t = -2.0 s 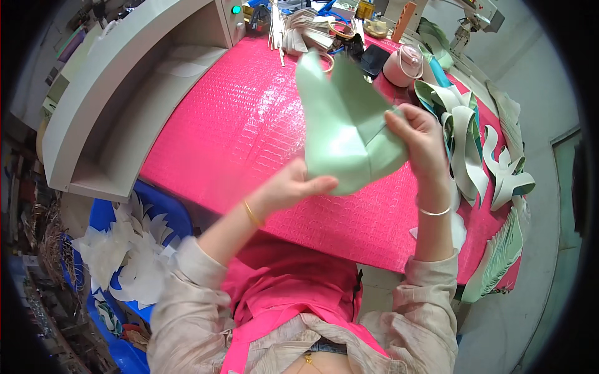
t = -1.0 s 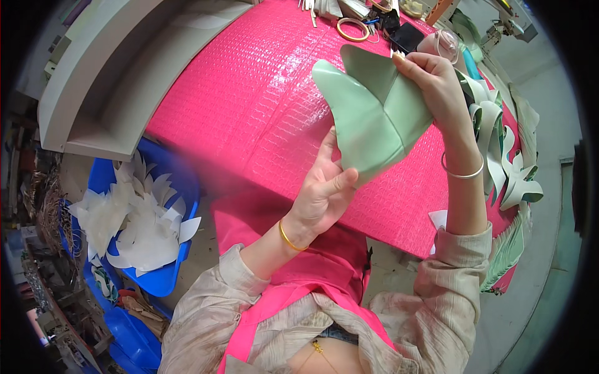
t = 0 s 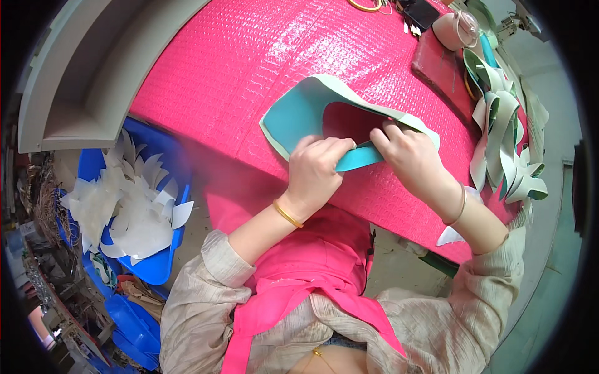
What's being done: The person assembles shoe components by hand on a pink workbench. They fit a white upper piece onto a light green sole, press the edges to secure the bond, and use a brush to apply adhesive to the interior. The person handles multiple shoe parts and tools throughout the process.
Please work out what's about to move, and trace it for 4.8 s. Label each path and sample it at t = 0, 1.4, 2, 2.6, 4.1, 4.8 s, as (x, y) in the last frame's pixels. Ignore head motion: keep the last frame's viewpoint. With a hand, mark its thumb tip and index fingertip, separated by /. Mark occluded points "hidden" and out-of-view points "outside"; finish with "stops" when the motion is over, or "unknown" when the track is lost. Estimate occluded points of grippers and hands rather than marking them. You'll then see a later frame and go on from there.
light green and white shoe upper with teal lining: (335, 117) (311, 102) (308, 102) (310, 111) (330, 105) (395, 103)
left hand: (352, 158)/(348, 145) (334, 135)/(324, 131) (333, 133)/(325, 126) (346, 164)/(352, 145) (386, 160)/(390, 138) (378, 149)/(385, 139)
right hand: (386, 150)/(384, 141) (352, 135)/(363, 125) (351, 136)/(358, 124) (355, 128)/(360, 122) (388, 123)/(382, 107) (398, 128)/(402, 115)

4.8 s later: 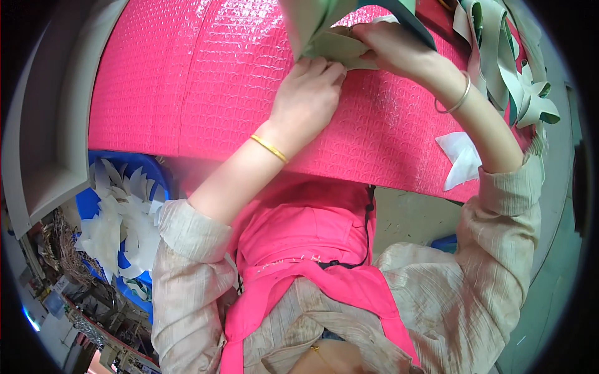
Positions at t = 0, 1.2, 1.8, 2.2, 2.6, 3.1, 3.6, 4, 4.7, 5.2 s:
light green and white shoe upper with teal lining: (342, 30) (327, 37) (334, 43) (329, 43) (341, 42) (312, 49) (318, 66) (318, 51) stops
left hand: (337, 89)/(342, 75) (293, 126)/(290, 116) (297, 121)/(298, 109) (302, 122)/(315, 103) (317, 119)/(325, 99) (298, 133)/(300, 113) (305, 136)/(305, 108) (322, 127)/(319, 97) (346, 112)/(339, 83) (361, 105)/(348, 73)
right hand: (358, 57)/(359, 41) (330, 85)/(327, 69) (323, 83)/(327, 70) (329, 85)/(322, 68) (347, 82)/(340, 68) (319, 93)/(303, 69) (316, 74)/(308, 71) (329, 78)/(311, 65) (335, 62)/(325, 54) (340, 53)/(324, 42)

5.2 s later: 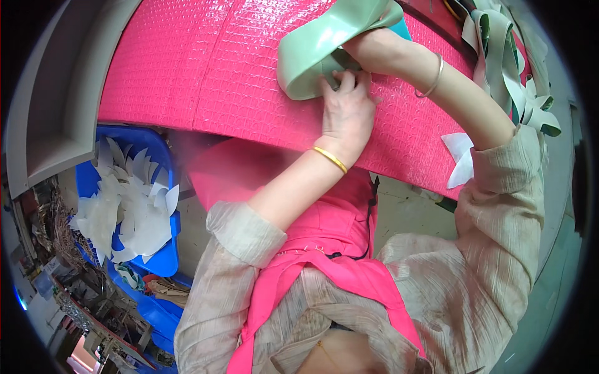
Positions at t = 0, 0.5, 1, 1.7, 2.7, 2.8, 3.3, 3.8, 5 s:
light green and white shoe upper with teal lining: (332, 45) (344, 46) (331, 39) (336, 70) (281, 54) (285, 54) (307, 62) (314, 59) (274, 108)
left hand: (371, 101)/(361, 70) (371, 106)/(358, 86) (296, 114)/(288, 97) (329, 143)/(336, 113) (260, 159)/(271, 148) (224, 91)/(219, 77) (278, 2)/(269, 12) (268, 87)/(258, 73) (289, 153)/(286, 153)
right hand: (355, 52)/(341, 40) (360, 86)/(342, 67) (318, 110)/(304, 78) (394, 122)/(388, 111) (310, 65)/(305, 38) (309, 56)/(303, 40) (344, 63)/(337, 58) (373, 60)/(354, 49) (267, 75)/(240, 56)

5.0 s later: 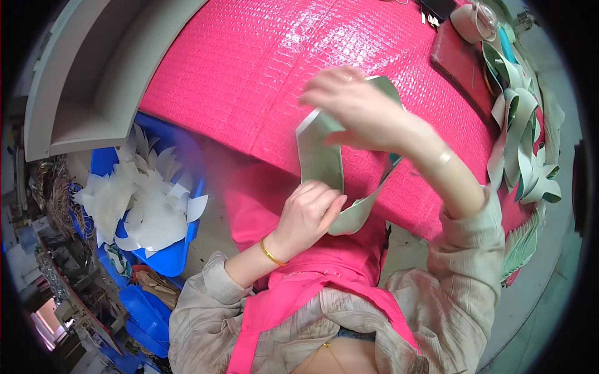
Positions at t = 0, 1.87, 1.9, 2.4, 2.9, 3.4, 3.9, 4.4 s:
light green and white shoe upper with teal lining: (337, 157) (350, 160) (349, 159) (357, 153) (379, 158) (379, 165) (382, 163) (385, 156)
left hand: (339, 198)/(335, 197) (340, 152)/(344, 129) (342, 150)/(346, 128) (357, 163)/(356, 140) (372, 176)/(373, 152) (368, 158)/(373, 137) (377, 152)/(381, 131) (383, 147)/(385, 135)
right hand: (336, 125)/(319, 101) (352, 111)/(343, 96) (353, 110)/(344, 96) (373, 112)/(367, 94) (380, 128)/(367, 111) (375, 119)/(378, 104) (387, 112)/(386, 104) (401, 122)/(406, 115)

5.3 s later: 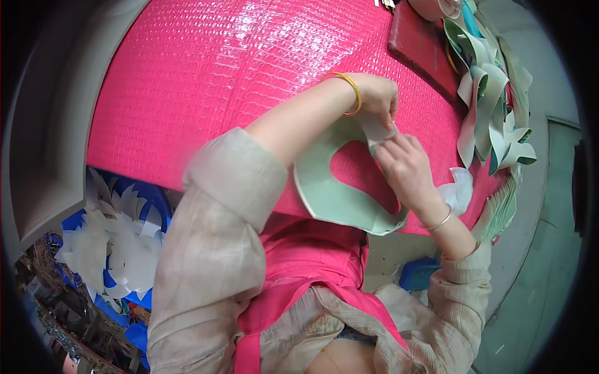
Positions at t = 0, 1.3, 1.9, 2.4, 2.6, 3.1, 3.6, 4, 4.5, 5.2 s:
light green and white shoe upper with teal lining: (344, 173) (348, 160) (352, 155) (355, 152) (354, 152) (350, 156) (342, 162) (341, 161) (338, 158) (344, 155)
left hand: (385, 127)/(387, 120) (340, 155)/(344, 131) (342, 151)/(348, 128) (350, 153)/(359, 133) (352, 155)/(361, 135) (356, 157)/(367, 135) (352, 155)/(366, 140) (350, 160)/(368, 141) (318, 131)/(324, 101) (285, 211)/(285, 199)
right hand: (382, 159)/(382, 154) (356, 113)/(367, 108) (368, 124)/(375, 113) (371, 131)/(376, 113) (375, 133)/(375, 109) (398, 159)/(397, 125) (390, 185)/(366, 155) (388, 200)/(367, 177) (347, 153)/(340, 113) (386, 171)/(384, 141)

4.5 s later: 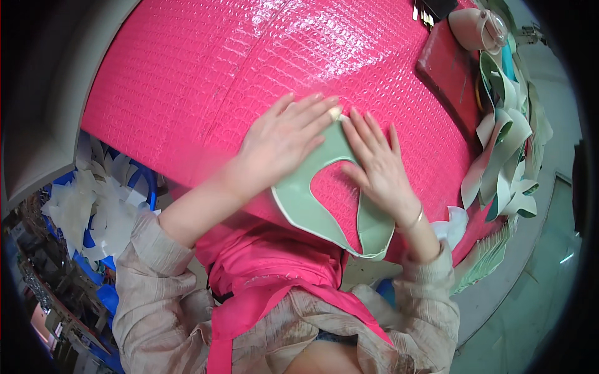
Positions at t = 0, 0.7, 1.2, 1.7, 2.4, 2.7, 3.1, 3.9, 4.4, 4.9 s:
light green and white shoe upper with teal lining: (335, 173) (343, 179) (339, 168) (337, 150) (330, 173) (328, 173) (322, 168) (325, 157) (317, 154) (330, 165)
left hand: (320, 139)/(334, 109) (266, 218)/(268, 205) (274, 215)/(288, 195) (295, 170)/(295, 141) (288, 224)/(304, 205) (329, 226)/(344, 204) (319, 227)/(335, 211) (296, 106)/(288, 87) (277, 113)/(289, 80) (306, 231)/(329, 205)
right hand: (345, 169)/(349, 125) (382, 196)/(388, 165) (383, 171)/(375, 138) (351, 104)/(343, 73) (382, 181)/(368, 160) (406, 149)/(395, 125) (375, 185)/(362, 166) (361, 205)/(354, 178) (323, 139)/(315, 102) (420, 180)/(419, 164)

